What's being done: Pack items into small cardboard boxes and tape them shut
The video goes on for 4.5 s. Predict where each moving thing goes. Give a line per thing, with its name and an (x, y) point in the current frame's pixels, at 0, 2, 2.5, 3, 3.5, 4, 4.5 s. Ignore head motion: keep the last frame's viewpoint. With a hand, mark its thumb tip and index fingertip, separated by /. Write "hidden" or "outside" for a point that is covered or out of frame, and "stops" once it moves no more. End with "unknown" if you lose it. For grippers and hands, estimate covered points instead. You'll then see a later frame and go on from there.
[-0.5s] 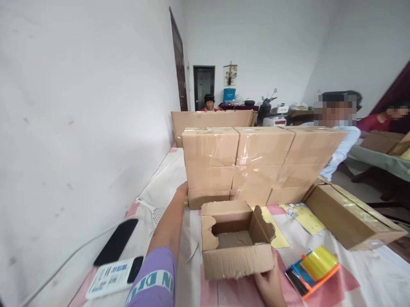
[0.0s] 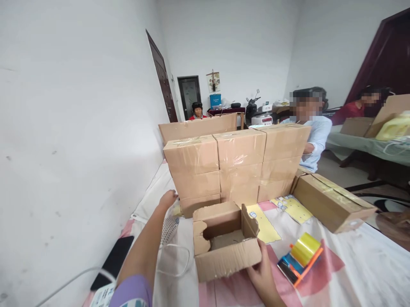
small cardboard box: (226, 242) (214, 246) (223, 258) (224, 260) (225, 263) (227, 271) (218, 262)
dark packet with white label: hidden (212, 243) (216, 251) (222, 262) (227, 266) stops
right hand: (246, 256)/(253, 238) (214, 246)/(214, 240) unknown

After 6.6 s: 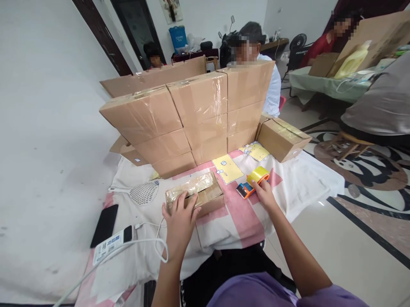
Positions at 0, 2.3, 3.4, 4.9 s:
small cardboard box: (194, 194) (190, 202) (186, 201) (192, 200)
orange and blue tape dispenser with yellow tape: (254, 182) (243, 185) stops
left hand: (194, 206)/(196, 195) (203, 258)/(194, 236) (189, 210)/(187, 196) (190, 212)/(187, 200)
right hand: (251, 179)/(250, 179) (195, 264)/(194, 257) (199, 194)/(206, 197) (209, 200)/(202, 192)

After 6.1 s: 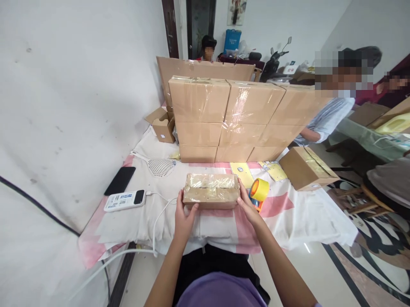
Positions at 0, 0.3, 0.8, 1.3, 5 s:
small cardboard box: (211, 190) (210, 191) (313, 232) (333, 210) (303, 166)
left hand: (195, 203)/(183, 189) (193, 203)/(188, 194) (236, 222)/(236, 207) (241, 226)/(243, 218) (152, 158)/(147, 156)
right hand: (236, 196)/(237, 178) (225, 209)/(240, 177) (363, 274)/(397, 248) (334, 216)/(383, 225) (265, 213)/(270, 211)

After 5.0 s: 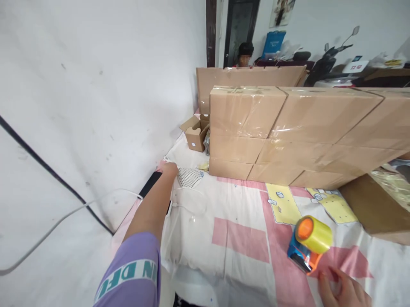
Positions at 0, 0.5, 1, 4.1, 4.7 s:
small cardboard box: (195, 134) (189, 139) (178, 148) (237, 207) (244, 217)
purple tissue pack: hidden hidden (204, 132) (217, 168) (244, 216)

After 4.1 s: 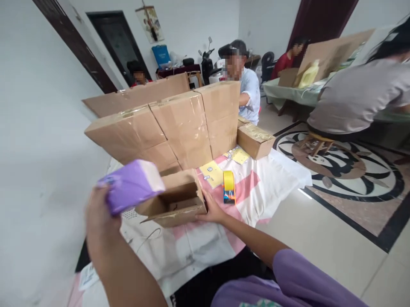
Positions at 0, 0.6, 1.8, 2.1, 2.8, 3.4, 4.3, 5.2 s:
small cardboard box: (174, 200) (178, 204) (177, 209) (180, 209) (184, 211) (188, 203) stops
purple tissue pack: (131, 186) (185, 202) (185, 202) (185, 202) (185, 202) (185, 202) hidden hidden
left hand: (107, 182)/(113, 182) (140, 205)/(135, 199) (158, 207)/(144, 195) (175, 237)/(158, 212) (169, 216)/(149, 207) (167, 206)/(149, 199) (171, 206)/(170, 201) (188, 214)/(182, 204)
right hand: (196, 222)/(201, 189) (200, 217)/(201, 191) (198, 209)/(198, 186) (200, 205)/(192, 200) (204, 210)/(203, 186) (205, 209)/(204, 179) (204, 204)/(203, 187) (232, 175)/(230, 176)

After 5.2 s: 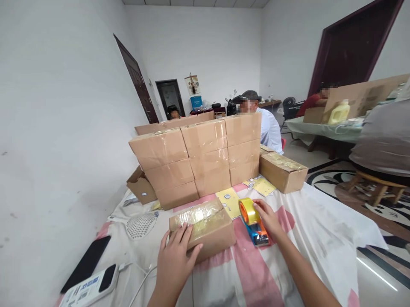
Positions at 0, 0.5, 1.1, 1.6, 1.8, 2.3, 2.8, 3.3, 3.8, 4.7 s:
orange and blue tape dispenser with yellow tape: (253, 221) (250, 222) (251, 211) (237, 231) (236, 234) (238, 221) (259, 220) (254, 215) (258, 218) (254, 227)
left hand: (195, 242)/(191, 227) (194, 243)/(191, 226) (196, 239)/(193, 230) (237, 262)/(234, 244) (238, 255)/(241, 253) (240, 254)/(235, 278) (265, 281)/(255, 300) (257, 275)/(256, 292) (252, 270)/(252, 285) (233, 265)/(236, 279)
right hand: (253, 204)/(251, 205) (241, 214)/(240, 208) (242, 204)/(244, 198) (230, 226)/(228, 210) (230, 230)/(227, 218) (239, 213)/(235, 214) (254, 206)/(258, 202) (255, 204)/(252, 201) (264, 201)/(250, 199) (269, 200)/(251, 214)

